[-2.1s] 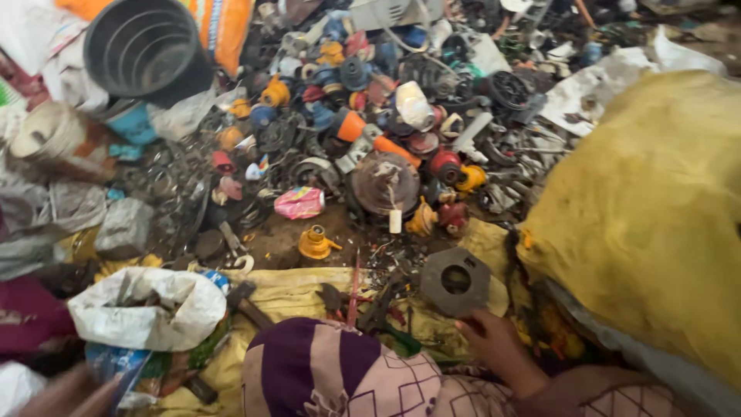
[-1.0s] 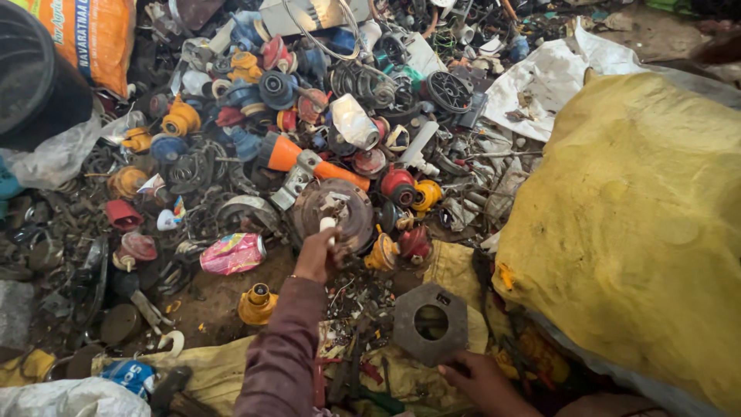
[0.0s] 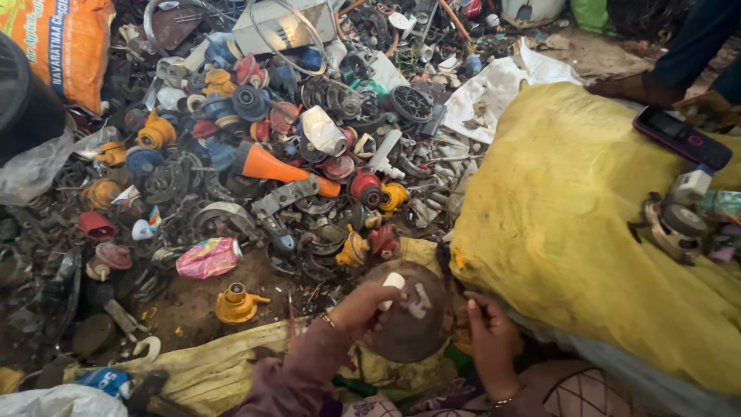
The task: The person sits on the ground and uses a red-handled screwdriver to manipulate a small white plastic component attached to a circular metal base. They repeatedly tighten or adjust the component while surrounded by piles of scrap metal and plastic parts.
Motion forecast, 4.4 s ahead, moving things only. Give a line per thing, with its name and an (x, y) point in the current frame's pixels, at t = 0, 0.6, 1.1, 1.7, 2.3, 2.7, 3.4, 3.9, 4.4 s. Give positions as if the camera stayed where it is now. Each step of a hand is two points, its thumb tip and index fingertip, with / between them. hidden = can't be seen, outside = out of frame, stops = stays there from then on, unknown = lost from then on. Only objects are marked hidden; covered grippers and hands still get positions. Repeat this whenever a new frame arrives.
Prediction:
red-handled screwdriver: (292, 331) (292, 331) (292, 331) (292, 331) (292, 331) (295, 313) (413, 342) (504, 362) (486, 351)
left hand: (397, 288)/(400, 296) (384, 357)/(375, 343) (353, 344)/(354, 326) (331, 323)/(323, 307) (285, 309)/(274, 311) (304, 305)/(296, 290) (428, 340)/(421, 324) (422, 329)/(393, 270) (419, 346)/(386, 281)
right hand: (470, 300)/(464, 292) (488, 294)/(486, 295) (471, 314)/(475, 306) (482, 286)/(489, 282) (452, 315)/(465, 306) (450, 315)/(459, 307) (483, 385)/(483, 352) (539, 382)/(543, 357) (524, 371)/(523, 346)

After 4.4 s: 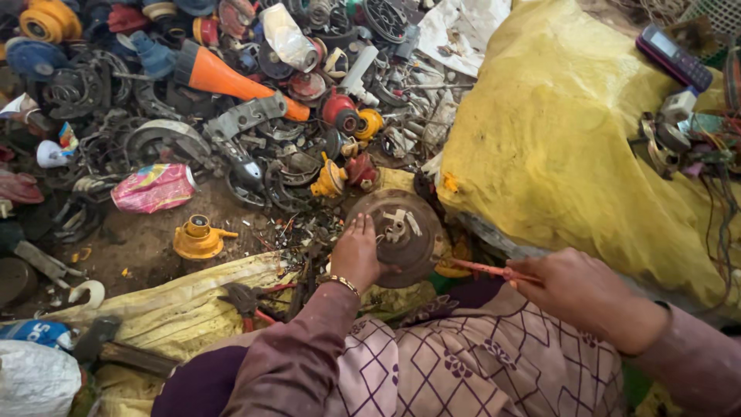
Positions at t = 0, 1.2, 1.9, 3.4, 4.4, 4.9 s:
red-handled screwdriver: (486, 269) (468, 253) (461, 253) (482, 246) (481, 256) (486, 255)
left hand: (397, 274)/(363, 213) (397, 268)/(372, 208) (393, 265)/(375, 200) stops
right hand: (511, 286)/(507, 265) (507, 254)/(507, 250) (490, 249)/(491, 235) (509, 252)/(503, 248) (504, 273)/(524, 272) (516, 270)/(527, 259)

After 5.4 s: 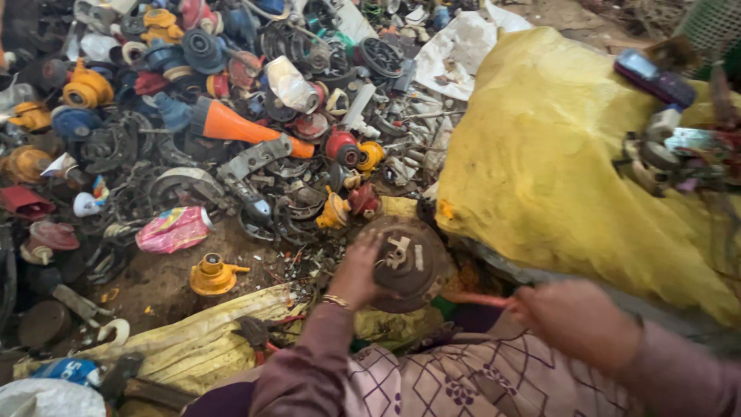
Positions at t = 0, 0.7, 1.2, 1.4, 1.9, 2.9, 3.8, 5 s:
red-handled screwdriver: (486, 300) (494, 285) (491, 286) (489, 286) (477, 296) (450, 317) (444, 307) (447, 306)
left hand: (397, 297)/(376, 231) (381, 324)/(363, 306) (403, 275)/(393, 235) (393, 264)/(388, 227) (343, 258)/(311, 253) (376, 268)/(386, 245) (387, 270)/(389, 247) (393, 270)/(391, 246)
right hand: (515, 315)/(525, 300) (518, 322)/(526, 319) (515, 323)/(521, 316) (515, 323)/(520, 314) (454, 390)/(451, 391) (471, 351)/(470, 315) (472, 334)/(460, 326) (479, 333)/(466, 328)

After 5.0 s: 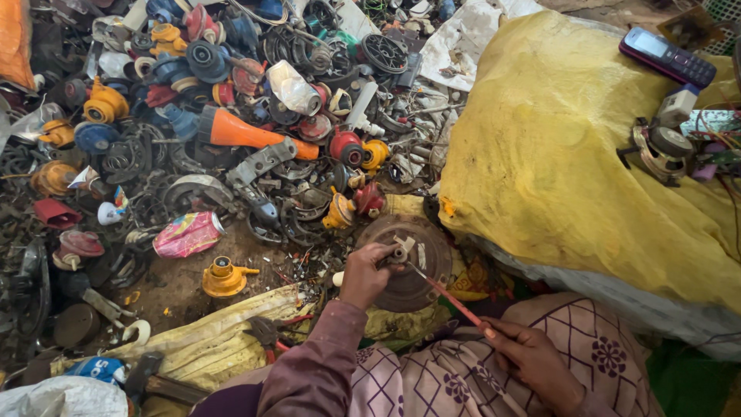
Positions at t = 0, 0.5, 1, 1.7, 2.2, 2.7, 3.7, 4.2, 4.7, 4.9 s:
right hand: (490, 332)/(478, 326) (488, 324)/(477, 322) (481, 326)/(485, 309) (469, 333)/(463, 299) (488, 328)/(480, 317) (476, 316)/(459, 319) (477, 339)/(467, 329) (486, 342)/(475, 333) (484, 333)/(475, 309) (484, 336)/(481, 308)

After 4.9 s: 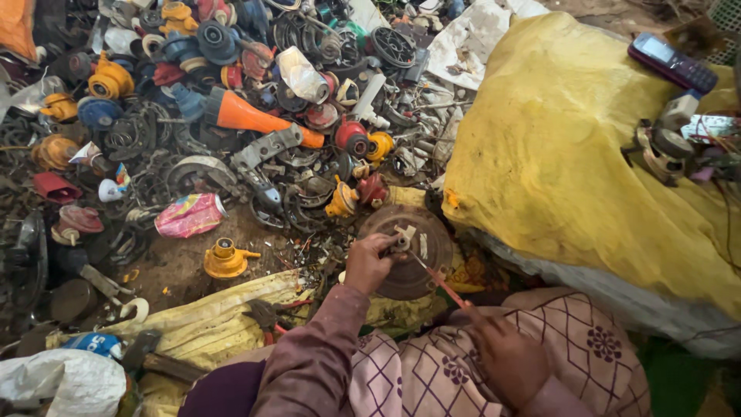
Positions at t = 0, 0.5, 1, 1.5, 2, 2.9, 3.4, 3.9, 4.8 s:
red-handled screwdriver: (452, 294) (450, 295) (452, 296) (458, 296) (458, 297) (493, 282) (490, 283) (488, 284) (455, 303)
left hand: (403, 258)/(399, 236) (400, 257)/(400, 236) (400, 255)/(398, 235) (399, 254)/(399, 233) (400, 253)/(398, 233) (403, 256)/(407, 245) (402, 258)/(403, 254) (404, 256)/(404, 249) (393, 258)/(401, 228)
right hand: (480, 328)/(478, 301) (478, 327)/(475, 307) (478, 316)/(468, 310) (490, 308)/(475, 311) (495, 315)/(486, 299) (508, 317)/(516, 294) (508, 318)/(514, 293) (507, 315)/(512, 292) (478, 332)/(474, 317)

